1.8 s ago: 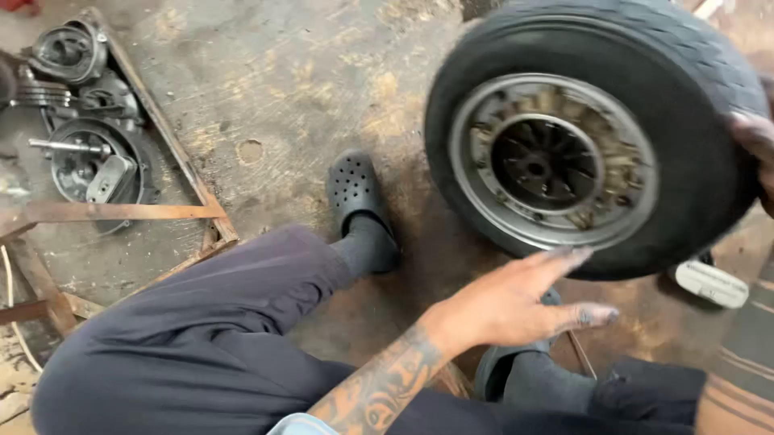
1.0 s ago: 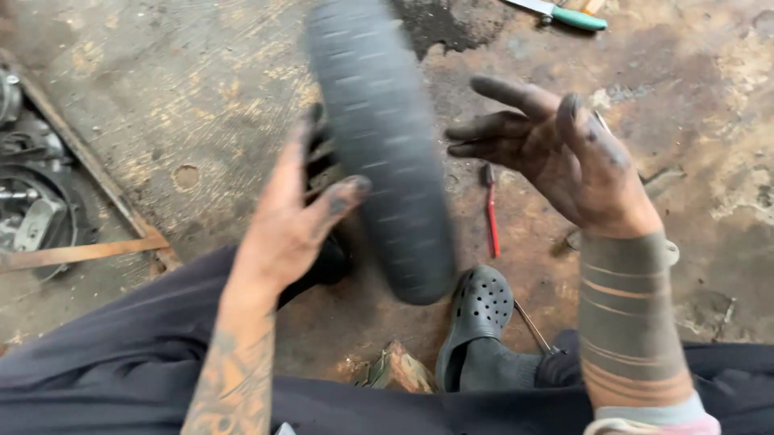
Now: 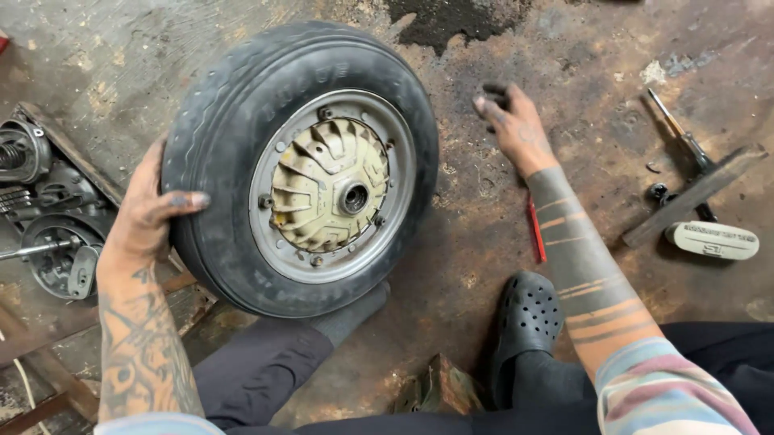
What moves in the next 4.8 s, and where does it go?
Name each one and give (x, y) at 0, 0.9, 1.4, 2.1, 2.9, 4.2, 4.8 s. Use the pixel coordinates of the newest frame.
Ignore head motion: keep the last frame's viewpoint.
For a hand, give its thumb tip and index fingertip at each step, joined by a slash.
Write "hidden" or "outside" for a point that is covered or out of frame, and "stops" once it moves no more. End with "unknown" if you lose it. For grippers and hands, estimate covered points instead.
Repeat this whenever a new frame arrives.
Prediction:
scooter wheel with black tire: (302, 172) (294, 175) (376, 171) (411, 171) (402, 166) (383, 174) (384, 168)
left hand: (201, 201)/(195, 123) (163, 166)/(167, 148) (266, 175)/(275, 192) (350, 175)/(296, 158) (356, 185)/(305, 161) (360, 184)/(311, 164) (361, 182)/(312, 161)
right hand: (480, 104)/(484, 87) (462, 165)/(500, 146) (538, 128)/(578, 111) outside (525, 41)/(521, 23) (440, 119)/(449, 115) (442, 120)/(450, 110)

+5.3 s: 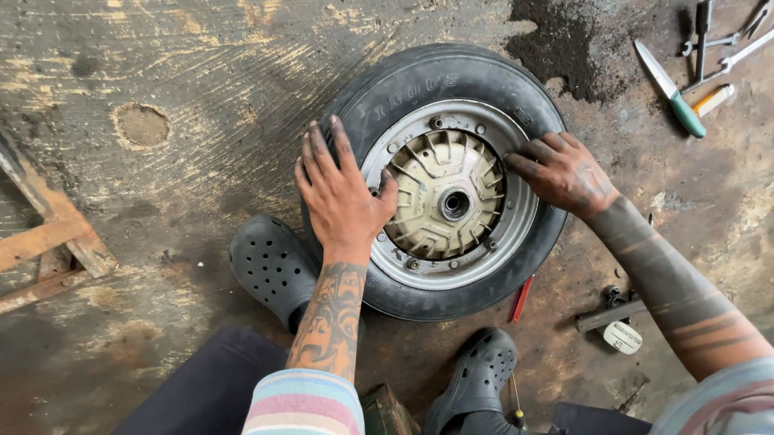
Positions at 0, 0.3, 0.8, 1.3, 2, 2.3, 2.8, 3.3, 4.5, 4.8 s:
scooter wheel with black tire: (438, 185) (440, 183) (443, 181) (436, 173) (443, 177) (442, 176) (442, 175) (440, 175) (407, 175) (399, 173)
left hand: (384, 178)/(334, 119) (386, 177)/(336, 119) (388, 175)/(338, 116) (381, 157)/(336, 105) (381, 163)/(344, 109) (379, 160)/(338, 107) (378, 158)/(337, 104) (374, 158)/(336, 102) (299, 129)/(263, 114) (303, 155)/(257, 140)
right hand: (518, 166)/(509, 157) (520, 158)/(521, 154) (507, 162)/(522, 156) (508, 161)/(522, 149) (509, 158)/(520, 147) (511, 157)/(519, 150) (518, 162)/(518, 146) (509, 153)/(518, 148) outside outside

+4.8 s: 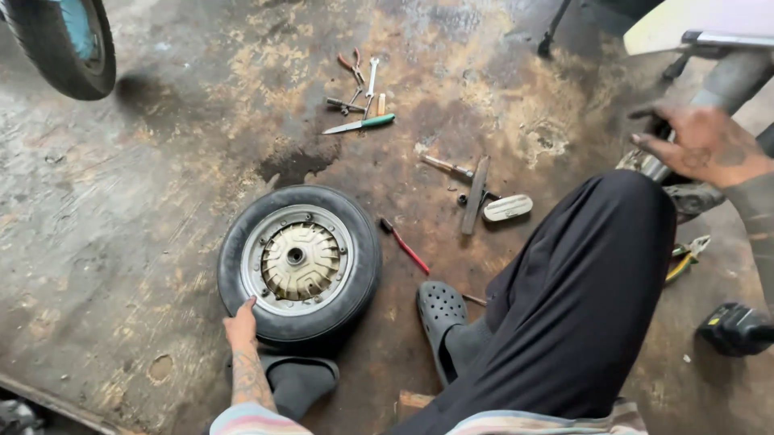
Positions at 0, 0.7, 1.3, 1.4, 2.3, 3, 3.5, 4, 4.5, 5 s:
scooter wheel with black tire: (299, 263) (319, 249) (319, 249) (319, 249) (324, 254) (343, 267) (343, 267) (343, 267) (343, 267) (312, 294)
silver T-handle socket wrench: (346, 105) (346, 105) (346, 105) (346, 105) (353, 121) (316, 210) (311, 215) (324, 206) (354, 182) (394, 169)
left hand: (251, 299)/(236, 320) (48, 173)/(2, 161) (273, 290)/(243, 274) (279, 285)/(252, 275) (275, 245)/(252, 234) (308, 226)/(307, 213) (312, 229)/(309, 215) (312, 227)/(307, 214) (328, 188)/(316, 173) (256, 289)/(234, 272)
right hand: (644, 138)/(644, 110) (575, 169)/(571, 153) (421, 164)/(421, 154) (407, 150)/(409, 138) (357, 97)/(356, 120) (329, 205)/(322, 201) (318, 208)/(319, 209) (335, 191)/(336, 193) (365, 166)/(366, 176) (403, 180)/(401, 177)

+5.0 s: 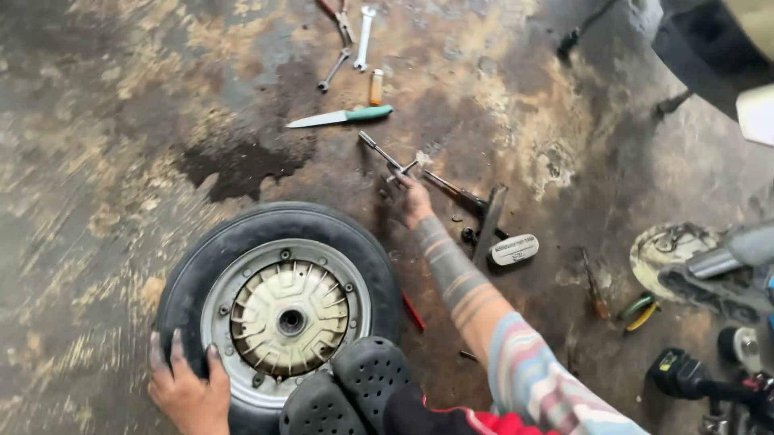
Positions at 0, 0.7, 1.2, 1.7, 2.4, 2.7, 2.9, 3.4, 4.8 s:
scooter wheel with black tire: (279, 319) (277, 279) (281, 272) (286, 266) (291, 271) (262, 290) stops
silver T-handle socket wrench: (386, 156) (380, 118) stops
black socket wrench: (497, 232) (497, 232) (494, 216) (491, 203) (358, 206) (292, 225) (276, 227) (271, 222) (286, 218)
white oval scrub brush: (514, 250) (514, 250) (514, 250) (513, 221) (504, 247) stops
right hand: (398, 174)/(394, 167) (342, 227)/(352, 191) (494, 180)/(504, 171) (512, 199)/(522, 194) (432, 166)/(426, 154) (304, 206)/(302, 199) (277, 219)/(280, 218) (285, 213)/(282, 221) (278, 215)/(280, 206)

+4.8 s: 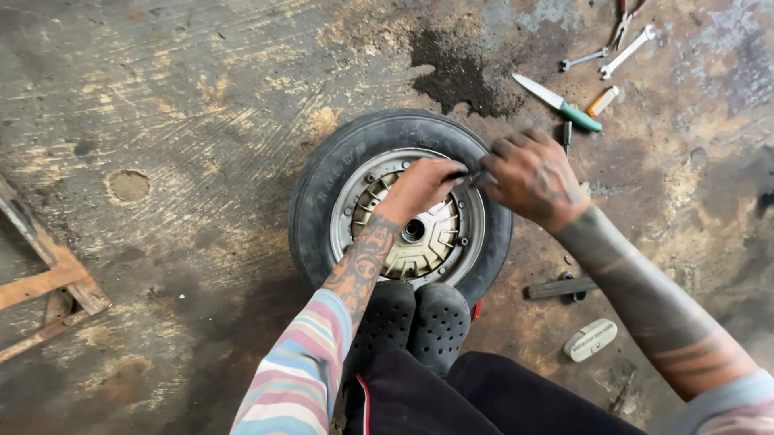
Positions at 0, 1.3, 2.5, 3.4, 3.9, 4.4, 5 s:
scooter wheel with black tire: (400, 219) (400, 219) (400, 219) (400, 219) (417, 222) (416, 218) (418, 225)
left hand: (455, 186)/(465, 176) (461, 186)/(469, 175) (465, 187)/(474, 174) (411, 170)/(410, 139) (376, 185)/(344, 140) (376, 191)/(342, 144) (379, 195)/(348, 149)
right hand: (483, 173)/(495, 168) (493, 187)/(480, 166) (484, 158)/(505, 105) (479, 190)/(495, 170) (481, 203)/(481, 189) (472, 148)/(476, 170) (467, 227)/(464, 166)

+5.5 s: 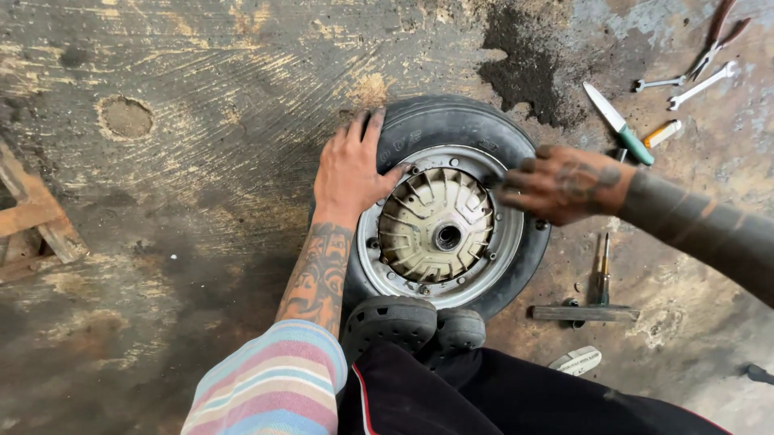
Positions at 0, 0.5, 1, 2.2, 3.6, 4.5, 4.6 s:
scooter wheel with black tire: (440, 215) (439, 216) (440, 212) (436, 213) hidden (487, 208) (485, 204)
black socket wrench: (518, 199) (516, 201) (517, 189) (514, 193) outside (563, 254) (568, 254)
right hand: (523, 201)/(507, 193) (517, 201)/(525, 195) (502, 195)/(531, 172) (503, 221)/(530, 223) outside (582, 263)/(578, 263) (583, 260)/(582, 263)

